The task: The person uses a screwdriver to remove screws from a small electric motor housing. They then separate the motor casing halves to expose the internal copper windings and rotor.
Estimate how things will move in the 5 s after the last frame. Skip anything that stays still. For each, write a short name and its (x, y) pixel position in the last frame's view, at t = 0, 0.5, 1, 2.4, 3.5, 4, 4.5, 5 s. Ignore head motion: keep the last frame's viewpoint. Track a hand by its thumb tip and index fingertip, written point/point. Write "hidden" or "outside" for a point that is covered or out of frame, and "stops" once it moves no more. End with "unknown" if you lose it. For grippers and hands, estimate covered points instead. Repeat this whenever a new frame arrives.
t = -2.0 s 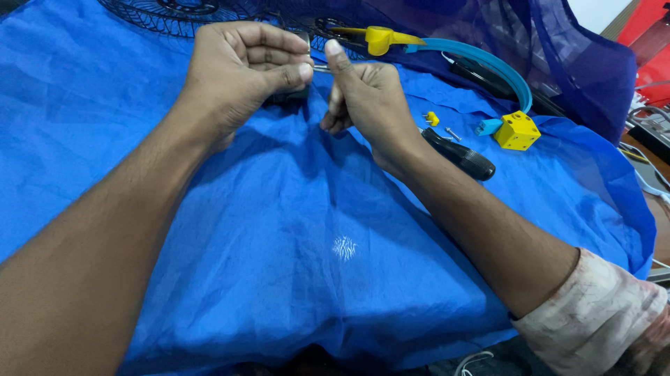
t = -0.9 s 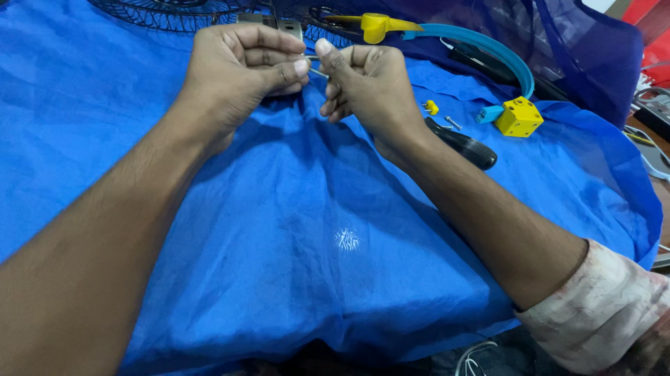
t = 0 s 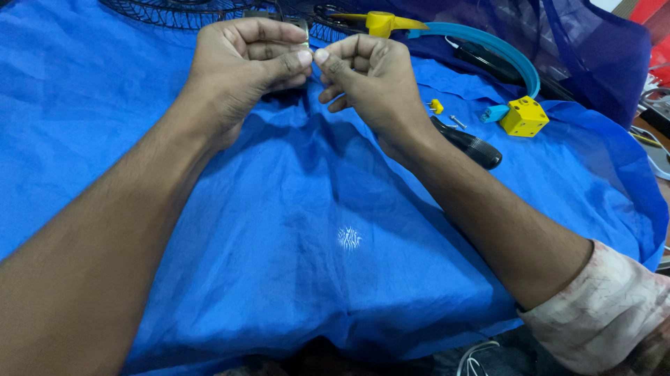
long silver screws: (313, 56) (324, 55) (320, 56) (332, 54) (332, 50) (332, 54) (330, 54) (329, 59)
left hand: (306, 54)/(302, 33) (313, 48)/(311, 62) (315, 64)/(313, 32) (317, 58)/(319, 46) (322, 53)/(327, 64) (324, 71)/(326, 51) (315, 56)/(319, 45) (320, 58)/(325, 56)
right hand: (320, 50)/(322, 63) (332, 35)/(333, 62) (331, 36)/(335, 63) (345, 34)/(341, 62) (344, 38)/(345, 68) (342, 39)/(346, 72) (342, 37)/(341, 71) (342, 36)/(338, 72)

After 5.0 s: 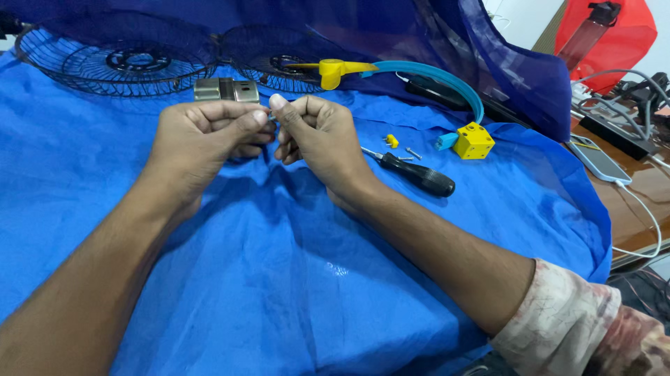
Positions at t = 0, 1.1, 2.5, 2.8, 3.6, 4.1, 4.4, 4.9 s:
metal electric fan motor: (227, 93) (227, 93) (214, 108) (188, 113) (194, 114) stops
black-handled screwdriver: hidden hidden (325, 116) (298, 104) (293, 115) (291, 113) (288, 117) (290, 124)
left hand: (261, 119)/(266, 115) (243, 101)/(235, 83) (225, 130)/(202, 78) (214, 132)/(171, 76) (216, 131)/(175, 84) (218, 122)/(175, 78) (218, 122)/(177, 79) (216, 127)/(180, 80)
right hand: (278, 99)/(281, 128) (281, 89)/(288, 112) (316, 109)/(323, 129) (303, 100)/(299, 116) (300, 120)/(304, 127) (293, 115)/(303, 132) (295, 120)/(301, 136) (300, 112)/(289, 155)

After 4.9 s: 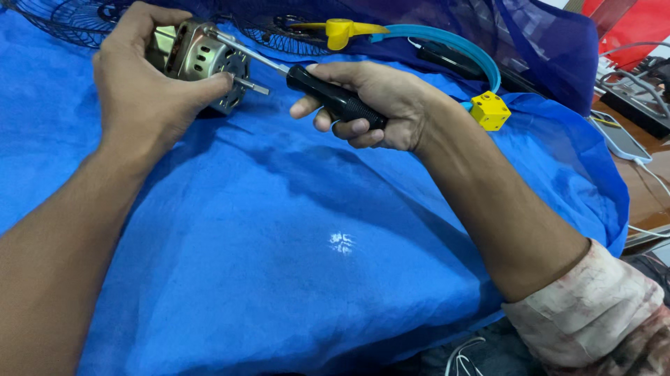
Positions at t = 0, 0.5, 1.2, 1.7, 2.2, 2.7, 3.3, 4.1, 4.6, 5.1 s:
metal electric fan motor: (201, 61) (206, 63) (207, 64) (210, 64) (206, 63) (215, 65) (218, 68) (210, 67) (207, 63) (205, 63)
black-handled screwdriver: (301, 78) (305, 82) (313, 68) (308, 75) (309, 74) (315, 80) (323, 67) (313, 78) (311, 73) (311, 62)
left hand: (224, 82)/(186, 28) (226, 79)/(192, 30) (230, 87)/(192, 28) (232, 85)/(194, 27) (232, 88)/(186, 27) (239, 91)/(197, 28) (242, 92)/(199, 32) (239, 88)/(194, 31) (232, 87)/(184, 28) (231, 82)/(184, 27)
right hand: (312, 65)/(300, 114) (325, 52)/(313, 117) (326, 57)/(325, 64) (315, 78)/(321, 93) (337, 66)/(317, 65) (335, 63)/(320, 71) (358, 68)/(359, 53) (335, 68)/(325, 74) (338, 61)/(331, 72) (352, 63)/(346, 61)

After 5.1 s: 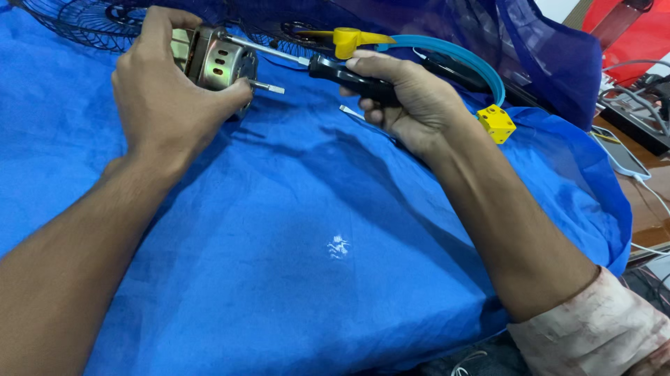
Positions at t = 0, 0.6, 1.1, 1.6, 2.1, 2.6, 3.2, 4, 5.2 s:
metal electric fan motor: (217, 65) (213, 79) (214, 81) (217, 78) (218, 84) (214, 76) (216, 79) stops
black-handled screwdriver: (321, 67) (324, 79) (326, 77) (325, 81) (329, 71) (324, 66) (328, 63) stops
left hand: (242, 84)/(198, 28) (189, 23)/(200, 31) (190, 30)/(198, 37) (198, 36)/(204, 45) (195, 41)/(206, 40) (192, 32)/(199, 34) (192, 32)/(199, 38) (192, 38)/(195, 41) (201, 27)/(206, 31)
right hand: (363, 69)/(356, 67) (355, 69)/(355, 74) (353, 61)/(353, 76) (360, 59)/(349, 74) (368, 34)/(352, 66) (369, 43)/(359, 60) (374, 43)/(367, 68) (360, 59)/(363, 79) (368, 55)/(360, 66)

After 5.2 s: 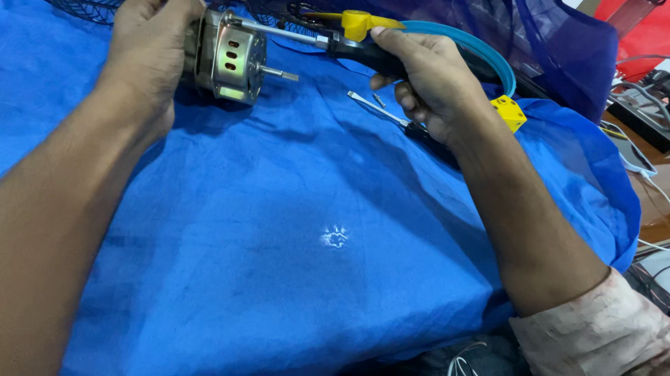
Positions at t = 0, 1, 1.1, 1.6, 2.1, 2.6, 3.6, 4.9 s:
left hand: outside/(209, 5) outside/(219, 14) outside/(214, 4) outside/(206, 0) outside (194, 2)/(205, 9) (195, 9)/(202, 11) (193, 15)/(202, 13)
right hand: (382, 38)/(372, 49) (377, 57)/(374, 37) (375, 38)/(367, 39) (376, 63)/(372, 38) (376, 46)/(372, 46) (383, 43)/(384, 48) (393, 58)/(391, 44) (393, 29)/(382, 34)

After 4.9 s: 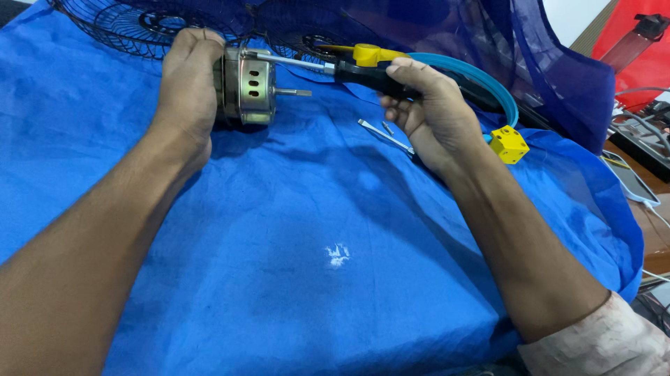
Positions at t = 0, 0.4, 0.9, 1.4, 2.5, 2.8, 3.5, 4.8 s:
black-handled screwdriver: (345, 72) (344, 76) (342, 76) (343, 77) (341, 75) (341, 68) (346, 75) (360, 75)
left hand: (216, 51)/(223, 48) (215, 48)/(222, 47) (210, 47)/(218, 47) (213, 44)/(213, 44) (210, 51)/(211, 46) (210, 46)/(207, 44) (218, 50)/(216, 48) (231, 45)/(232, 41)
right hand: (395, 64)/(386, 67) (390, 63)/(383, 82) (390, 63)/(382, 79) (386, 67)/(380, 81) (393, 57)/(387, 82) (391, 61)/(388, 63) (416, 44)/(391, 69) (415, 46)/(407, 65)

